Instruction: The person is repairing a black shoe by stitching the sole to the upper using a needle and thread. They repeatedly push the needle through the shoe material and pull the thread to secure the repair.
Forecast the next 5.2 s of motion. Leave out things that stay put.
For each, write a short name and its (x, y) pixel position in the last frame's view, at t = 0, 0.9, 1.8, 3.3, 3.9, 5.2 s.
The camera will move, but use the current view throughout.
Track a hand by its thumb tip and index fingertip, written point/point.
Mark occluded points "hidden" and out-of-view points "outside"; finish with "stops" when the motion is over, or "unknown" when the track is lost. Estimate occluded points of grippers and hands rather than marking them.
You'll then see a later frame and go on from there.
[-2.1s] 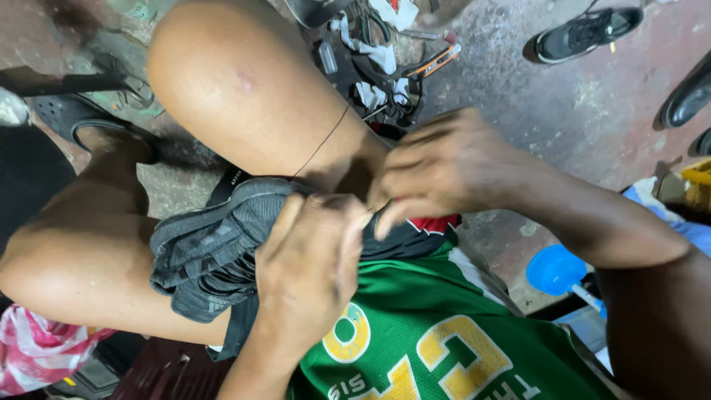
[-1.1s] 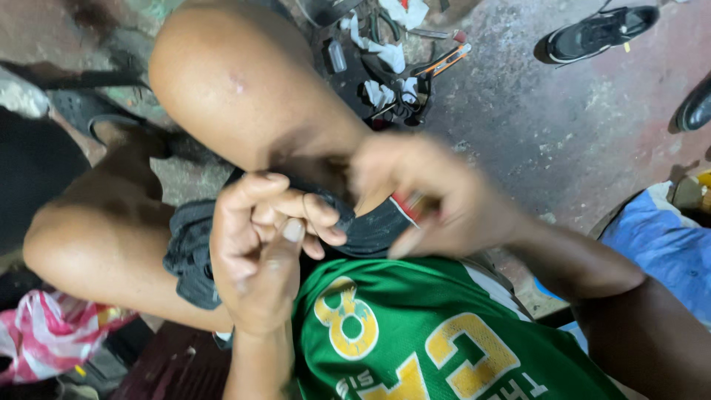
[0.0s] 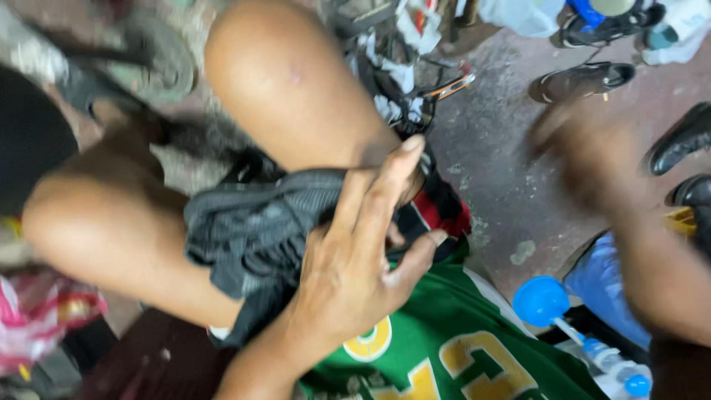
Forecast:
black mesh sneaker: (278, 222) (276, 200) (318, 210) (299, 187) (290, 203) (278, 213)
wooden-handled stitching awl: hidden (408, 202) (364, 207) (409, 149) (398, 157) hidden
black thread: hidden (347, 206) hidden (189, 260) (170, 290) (163, 290)
left hand: (432, 240)/(408, 143) (257, 244)/(253, 243) (326, 248)/(247, 149) (116, 316)/(116, 320) (242, 265)/(225, 282) (234, 269)/(228, 261)
right hand: (555, 124)/(537, 117) (380, 211)/(380, 192) (341, 257)/(305, 169) (367, 186)/(360, 133) (361, 193)/(349, 142) (343, 231)/(346, 183)

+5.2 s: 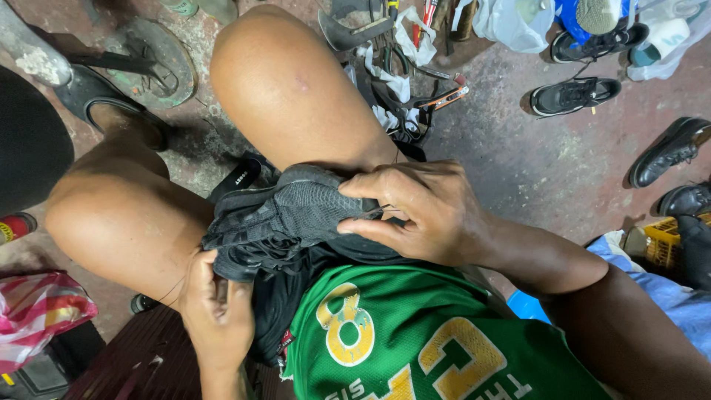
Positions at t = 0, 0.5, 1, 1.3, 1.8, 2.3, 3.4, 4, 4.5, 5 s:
black mesh sneaker: (283, 217) (287, 220) (280, 221) (279, 220) (291, 206) (235, 210) (233, 231) (238, 220) stops
wooden-handled stitching awl: hidden (440, 201) (410, 205) (396, 207) (408, 185) (475, 129) (338, 232) (342, 218) stops
black thread: (169, 291) (165, 295) (355, 145) (346, 151) (336, 186) stops
left hand: (239, 271)/(232, 263) (250, 263)/(230, 278) (240, 277)/(226, 295) (239, 278)/(230, 284) (286, 238)/(285, 201) (225, 237)/(229, 197) (236, 220)/(259, 199) (242, 211)/(262, 198) (237, 213)/(257, 198) (246, 209)/(263, 196)
right hand: (350, 235)/(355, 187) (386, 219)/(406, 212) (342, 217)/(371, 215) (362, 198)/(380, 201) (419, 152)/(414, 170) (485, 78)/(446, 86) (296, 268)/(281, 232) (305, 257)/(292, 220) (304, 264)/(294, 227) (301, 259)/(293, 223)

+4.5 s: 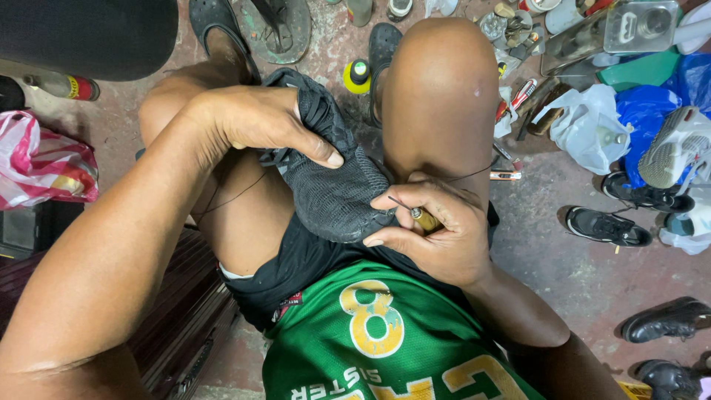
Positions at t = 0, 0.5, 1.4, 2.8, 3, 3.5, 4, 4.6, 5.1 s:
black mesh sneaker: (328, 173) (330, 177) (330, 172) (341, 154) stops
wooden-handled stitching awl: (423, 219) (427, 216) (428, 212) (438, 217) (438, 222) (439, 231) (443, 202) hidden hidden
black thread: (472, 173) (472, 173) (472, 173) (478, 172) (481, 171) (478, 175) (414, 197) (415, 206) (446, 213)
left hand: (332, 166)/(346, 164) (338, 168)/(349, 167) (338, 161)/(349, 160) (341, 146)/(355, 141) (344, 146)/(356, 142) (347, 146)/(353, 142) stops
right hand: (368, 238)/(383, 200) (370, 232)/(386, 196) (370, 229)/(385, 192) (398, 209)/(408, 204) (406, 220)/(413, 215) (411, 233)/(420, 232) (421, 209)/(427, 201) (429, 218)/(422, 200) (537, 257)/(517, 247)

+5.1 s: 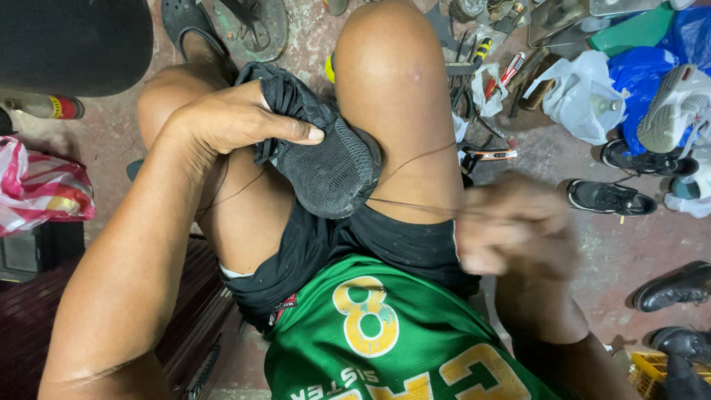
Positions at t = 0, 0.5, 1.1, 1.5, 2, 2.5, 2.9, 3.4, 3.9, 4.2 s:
black mesh sneaker: (314, 149) (318, 140) (317, 132) (322, 137) (323, 140) (320, 124) (320, 129) (321, 134) stops
wooden-handled stitching awl: hidden hidden hidden (428, 185) (434, 183) (432, 186) (452, 188) (395, 190) (398, 194) (400, 194)
black thread: (411, 206) (249, 184) (248, 193) stops
left hand: (316, 142)/(327, 133) (315, 128)/(324, 120) (282, 129)/(268, 116) (317, 147)/(320, 137) (255, 95)/(221, 90) (371, 206)/(363, 159) (367, 194)/(354, 164) (371, 202)/(359, 172) (376, 208)/(370, 180) (378, 210)/(372, 182)
right hand: (519, 240)/(499, 231) (695, 137)/outside (360, 209)/(381, 149) (364, 216)/(381, 135) (361, 210)/(381, 133) (366, 207)/(383, 138) (400, 209)/(420, 142) (425, 207)/(408, 181) (429, 213)/(411, 187) (431, 216)/(417, 188)

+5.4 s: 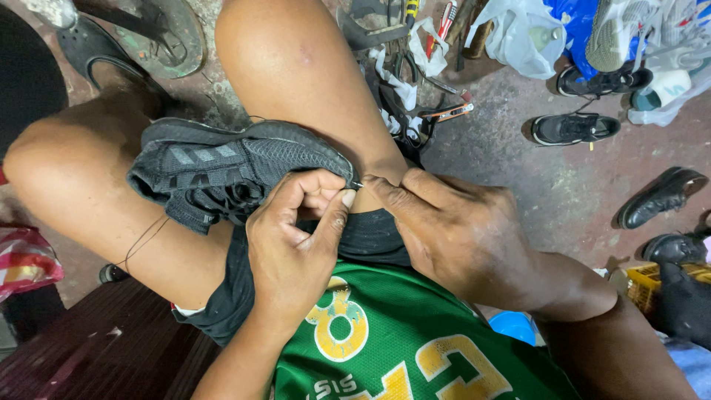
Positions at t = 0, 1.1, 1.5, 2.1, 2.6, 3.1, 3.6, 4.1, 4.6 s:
wooden-handled stitching awl: (361, 184) (366, 173) (368, 177) (362, 150) (366, 153) (367, 152) (368, 152) (368, 151) hidden
left hand: (346, 194)/(337, 185) (325, 193)/(318, 186) (230, 199)/(209, 197) (192, 216)/(195, 200) (237, 228)/(261, 172) (246, 222)/(273, 168) (250, 227)/(277, 164) (240, 226)/(264, 164) (235, 230)/(254, 166)
right hand: (406, 218)/(380, 176) (399, 200)/(378, 166) (406, 205)/(384, 168) (404, 174)/(377, 139) (400, 175)/(377, 149) (414, 180)/(388, 154) (409, 171)/(391, 152) (383, 153)/(394, 147) (400, 173)/(380, 143)

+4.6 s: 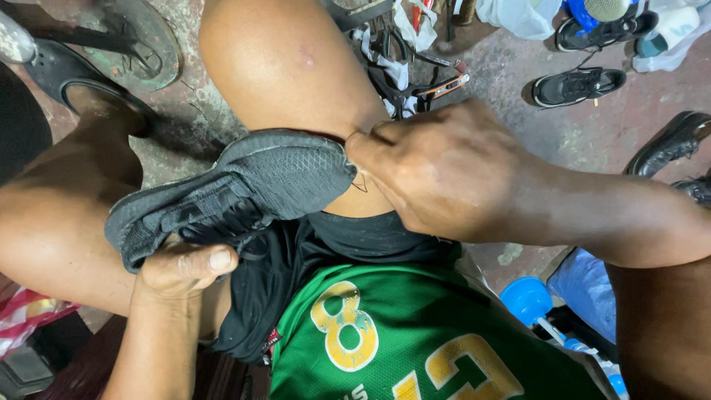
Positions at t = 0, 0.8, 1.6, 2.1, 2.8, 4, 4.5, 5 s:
black mesh sneaker: (231, 194) (227, 194) (216, 210) (204, 209) (218, 206) (255, 203) stops
wooden-handled stitching awl: hidden hidden (411, 136) (411, 136) (411, 136) (418, 168) (395, 160) (380, 167)
black thread: (361, 184) (361, 184) (318, 211) (283, 232) hidden (378, 182) hidden hidden
left hand: (231, 258)/(241, 186) (227, 227)/(239, 181) (211, 291)/(129, 295) (185, 285)/(165, 266) (172, 287)/(189, 280) (242, 241)/(247, 215) (249, 239)/(256, 215) (249, 250)/(258, 224)
right hand: (392, 179)/(367, 150) (366, 172)/(355, 142) (254, 314)/(152, 308) (243, 277)/(223, 254) (241, 296)/(221, 292) (423, 209)/(405, 158) (431, 161)/(424, 164) (408, 174)/(402, 170)

